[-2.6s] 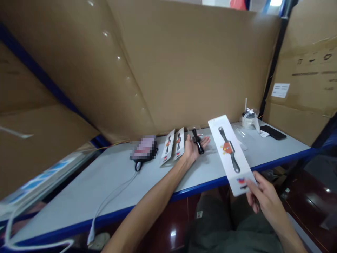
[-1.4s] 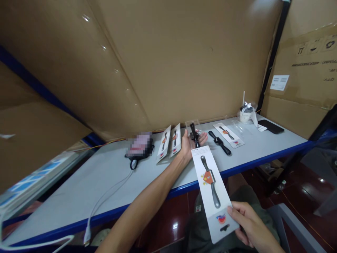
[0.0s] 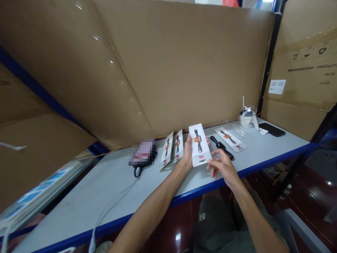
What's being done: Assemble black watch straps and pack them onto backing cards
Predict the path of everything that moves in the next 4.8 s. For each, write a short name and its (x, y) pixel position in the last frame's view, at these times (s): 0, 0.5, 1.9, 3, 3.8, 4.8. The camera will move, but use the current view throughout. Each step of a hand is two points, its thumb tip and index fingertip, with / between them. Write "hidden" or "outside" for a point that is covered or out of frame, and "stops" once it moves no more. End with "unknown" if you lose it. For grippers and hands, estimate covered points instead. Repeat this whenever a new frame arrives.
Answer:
white printed backing card: (199, 144) (202, 153) (195, 142) stops
black strap-shaped piece: (221, 147) (221, 147) (221, 147) (221, 147) (221, 145) (205, 149)
clear plastic blister shell: (243, 134) (243, 134) (244, 132) (203, 145) (204, 142) (208, 152)
left hand: (192, 134)/(206, 135) (203, 136)/(200, 132) (214, 145)/(217, 145) (196, 131)/(204, 130) (194, 131)/(206, 130) (201, 138)/(211, 138)
right hand: (207, 159)/(212, 154) (207, 164)/(210, 161) (243, 137)/(248, 132) (220, 168)/(211, 158) (228, 151)/(228, 151) (226, 140)/(226, 140)

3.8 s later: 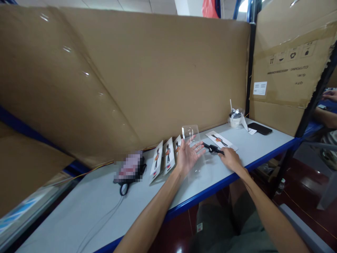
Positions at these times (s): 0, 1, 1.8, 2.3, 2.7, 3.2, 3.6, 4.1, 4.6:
white printed backing card: (220, 141) (217, 139) (256, 155) (235, 181) (234, 186) (237, 190) (240, 186) (237, 186) (222, 171)
black strap-shaped piece: (213, 149) (197, 156) (203, 143) (199, 144) (200, 143) (199, 143) (201, 144) (201, 144) (198, 142)
clear plastic blister shell: (193, 149) (199, 158) (206, 144) (199, 144) (200, 144) (200, 144) (202, 144) (201, 145) (199, 141)
left hand: (184, 138)/(196, 135) (192, 144)/(202, 143) (194, 139)/(202, 135) (189, 140)/(198, 136) (189, 139)/(199, 135) (189, 138)/(198, 135) (191, 138)/(201, 134) (191, 140)/(200, 137) (191, 140)/(200, 139)
right hand: (221, 154)/(221, 154) (217, 144)/(217, 143) (264, 175)/(268, 161) (247, 205)/(249, 181) (246, 212)/(247, 184) (252, 216)/(247, 188) (254, 210)/(252, 185) (252, 211)/(250, 185) (230, 190)/(233, 171)

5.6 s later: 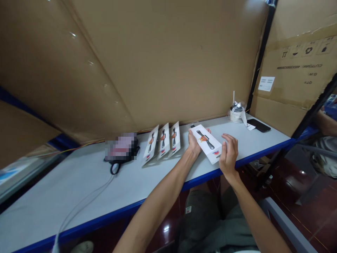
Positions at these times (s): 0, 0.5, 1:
white printed backing card: (206, 142) (202, 135) (209, 143)
left hand: (190, 129)/(204, 126) (192, 128)/(205, 127) (209, 128)/(209, 122)
right hand: (225, 143)/(219, 136) (211, 140)/(212, 141) (213, 143)/(211, 143)

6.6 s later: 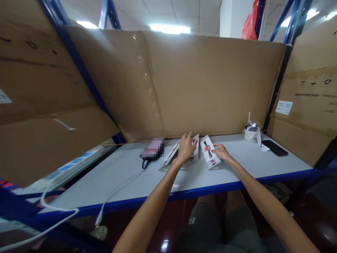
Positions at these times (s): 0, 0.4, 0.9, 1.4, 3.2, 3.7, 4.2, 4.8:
white printed backing card: (210, 151) (216, 160) (227, 179) (213, 186) (229, 172) (231, 182) (272, 212) (250, 164)
black strap-shaped piece: hidden hidden hidden hidden hidden (207, 150) (208, 160) (209, 166)
clear plastic blister shell: hidden hidden hidden hidden hidden hidden (210, 165) (211, 175)
left hand: (197, 141)/(193, 134) (208, 158)/(204, 153) (213, 166)/(218, 167) (205, 171)/(208, 169) unknown
right hand: (211, 152)/(210, 147) (223, 166)/(223, 166) (231, 185)/(230, 187) (220, 186)/(219, 186) (225, 187)/(217, 187) (233, 200)/(224, 200) outside (254, 178)/(247, 178)

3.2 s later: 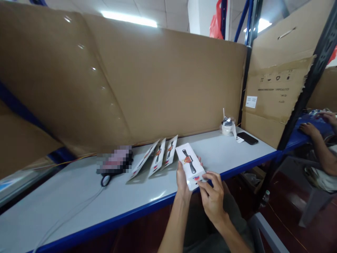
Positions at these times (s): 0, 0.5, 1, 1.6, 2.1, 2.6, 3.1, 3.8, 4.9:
white printed backing card: (191, 164) (196, 174) (240, 193) (220, 154) (215, 147) stops
black strap-shaped piece: hidden (184, 150) (187, 160) (187, 166) (188, 165) (193, 160) (233, 153) (205, 155) (181, 156)
clear plastic blister shell: hidden hidden (189, 165) (190, 174) (192, 173) (192, 164) (191, 157) (195, 149) (204, 132)
right hand: (203, 183)/(195, 185) (211, 193)/(202, 196) (300, 229)/(293, 220) (230, 168)/(224, 169) (201, 158)/(195, 157) (190, 154)/(189, 160) (231, 150)/(229, 151) (205, 151)/(204, 152) (211, 144)/(207, 142)

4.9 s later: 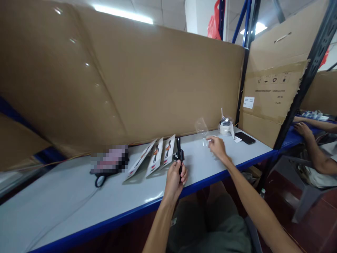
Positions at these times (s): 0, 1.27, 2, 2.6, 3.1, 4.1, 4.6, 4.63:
black strap-shaped piece: (180, 155) (181, 154) (188, 151) (190, 144) stops
clear plastic blister shell: (203, 131) (226, 142) (222, 141) stops
right hand: (209, 143)/(205, 141) (225, 141)/(221, 140) (190, 158)/(189, 159) (191, 144)/(191, 146) (193, 144)/(190, 141) stops

